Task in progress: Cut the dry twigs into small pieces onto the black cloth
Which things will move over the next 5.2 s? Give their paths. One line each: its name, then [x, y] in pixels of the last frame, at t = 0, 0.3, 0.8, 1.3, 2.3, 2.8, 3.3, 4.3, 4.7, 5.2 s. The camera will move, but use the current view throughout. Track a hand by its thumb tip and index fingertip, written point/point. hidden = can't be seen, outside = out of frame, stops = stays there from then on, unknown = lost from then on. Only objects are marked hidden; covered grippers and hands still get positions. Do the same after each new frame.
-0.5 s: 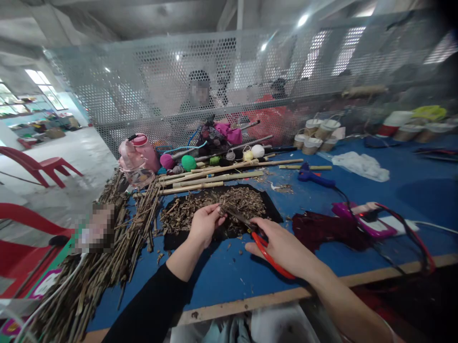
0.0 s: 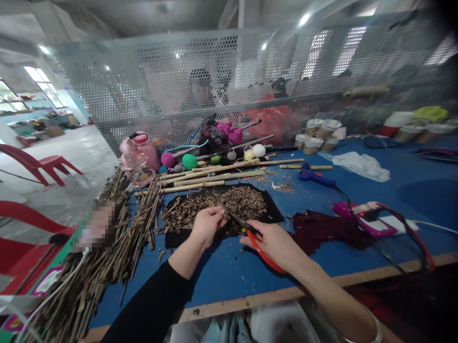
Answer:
scissors with red and yellow handles: [250, 232] [255, 226] [263, 217] [263, 226] [252, 231] [255, 230] [250, 230] [248, 231] [248, 232] [252, 181]
left hand: [229, 210]/[229, 210] [216, 204]/[218, 200] [226, 220]/[215, 205] [227, 221]/[228, 225] [235, 213]/[232, 217] [227, 210]/[224, 209] [229, 210]/[220, 207] [228, 207]/[216, 209] [228, 208]/[214, 209] [215, 214]/[215, 202]
right hand: [241, 237]/[243, 229] [248, 234]/[247, 227] [257, 222]/[262, 231] [259, 232]/[256, 227] [245, 240]/[247, 225] [248, 236]/[251, 228] [242, 238]/[245, 225] [241, 240]/[242, 228] [240, 239]/[241, 235] [244, 185]/[243, 181]

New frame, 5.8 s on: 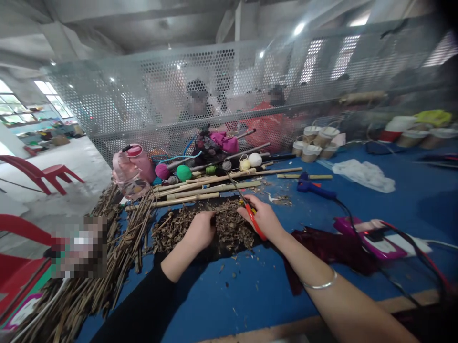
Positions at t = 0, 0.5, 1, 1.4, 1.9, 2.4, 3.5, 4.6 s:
pile of cut twig pieces: [220, 224] [222, 227] [215, 225] [206, 228] [206, 228] [206, 228] [206, 228] [216, 226]
left hand: [211, 227]/[221, 215] [221, 215]/[220, 216] [189, 205]/[189, 197] [150, 233]/[152, 230] [170, 217]/[171, 219] [148, 211]/[147, 209] [177, 206]/[182, 204] [197, 224]/[198, 211]

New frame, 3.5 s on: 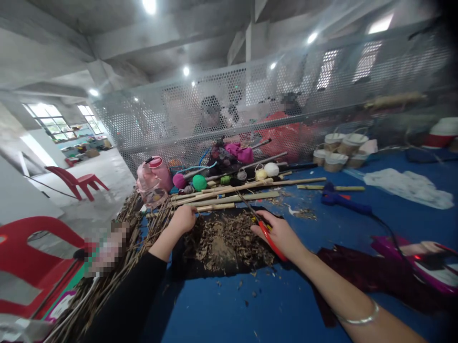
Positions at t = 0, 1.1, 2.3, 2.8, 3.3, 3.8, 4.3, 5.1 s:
scissors with red and yellow handles: [260, 224] [265, 219] [291, 202] [288, 202] [282, 207] [273, 210] stops
pile of cut twig pieces: [225, 239] [232, 237] [250, 228] [226, 232] [238, 237] [239, 239] [239, 239] [233, 241]
left hand: [193, 215]/[198, 214] [212, 234]/[214, 221] [247, 231]/[236, 202] [281, 240]/[272, 217] [193, 225]/[184, 223] [212, 229]/[209, 226] [217, 228]/[217, 224] [213, 214]/[216, 216]
right hand: [252, 225]/[253, 216] [257, 222]/[256, 212] [282, 198]/[281, 196] [280, 198]/[276, 199] [272, 203]/[270, 202] [263, 210]/[263, 206] stops

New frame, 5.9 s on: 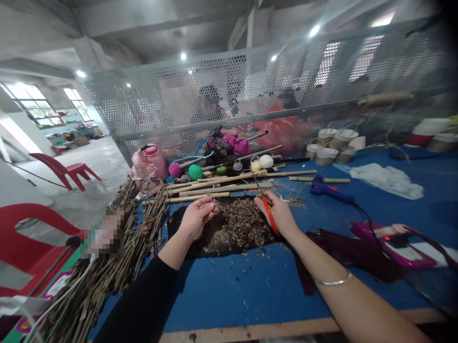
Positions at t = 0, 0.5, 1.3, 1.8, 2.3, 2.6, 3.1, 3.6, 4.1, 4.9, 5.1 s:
scissors with red and yellow handles: [264, 199] [262, 229] [257, 246] [256, 254] [255, 253] [258, 248] [274, 241] [293, 255] [296, 259] [261, 232] [251, 208]
left hand: [214, 205]/[211, 199] [225, 213]/[222, 207] [235, 223]/[224, 219] [230, 220]/[221, 221] [235, 224]/[224, 225] [232, 220]/[225, 220] [236, 244]/[234, 245] [235, 255]/[236, 258] [239, 256]/[244, 266] [200, 188]/[206, 194] [192, 200]/[191, 203]
right hand: [255, 200]/[256, 197] [259, 219]/[256, 233] [244, 245]/[262, 261] [241, 267]/[250, 247] [243, 254]/[252, 251] [250, 245]/[255, 259] [283, 229]/[262, 244] [302, 254]/[282, 259] [300, 265]/[303, 290] [282, 214]/[249, 239] [263, 191]/[238, 216]

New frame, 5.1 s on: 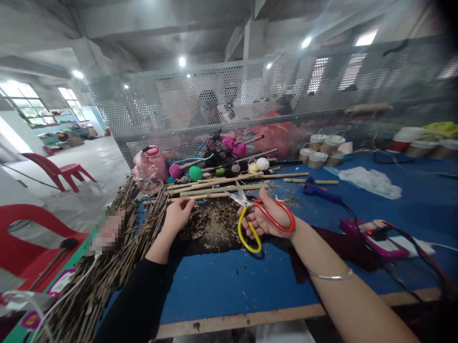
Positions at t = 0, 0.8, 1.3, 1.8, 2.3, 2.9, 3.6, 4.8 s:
scissors with red and yellow handles: [250, 206] [256, 201] [259, 201] [256, 202] stops
left hand: [194, 199]/[192, 202] [201, 202]/[198, 204] [199, 199]/[199, 201] [206, 207]/[206, 208] [194, 208]/[193, 207] [199, 205]/[193, 207] [200, 203]/[202, 204] [179, 212]/[179, 211]
right hand: [262, 190]/[238, 214] [269, 192]/[242, 202] [267, 192]/[243, 200] [265, 195]/[244, 201] [263, 195]/[246, 204] [262, 196]/[244, 203] stops

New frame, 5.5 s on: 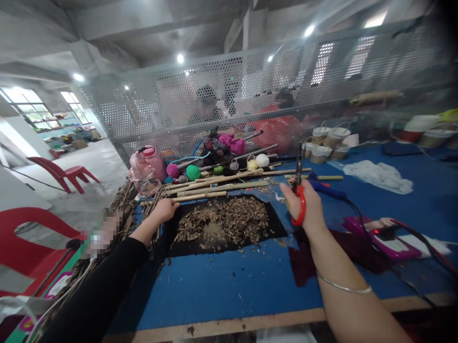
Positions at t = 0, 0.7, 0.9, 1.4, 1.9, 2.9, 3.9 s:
scissors with red and yellow handles: [262, 201] [270, 201] [276, 197] [284, 196] [268, 198] [250, 210] [252, 209]
pile of cut twig pieces: [223, 222] [223, 222] [220, 221] [225, 221] [214, 225] [225, 223] [231, 228]
left hand: [178, 204]/[177, 207] [183, 210]/[181, 201] [189, 213]/[186, 202] [197, 220]/[193, 206] [201, 235]/[199, 217] [208, 219]/[213, 209] [219, 208]/[224, 211]

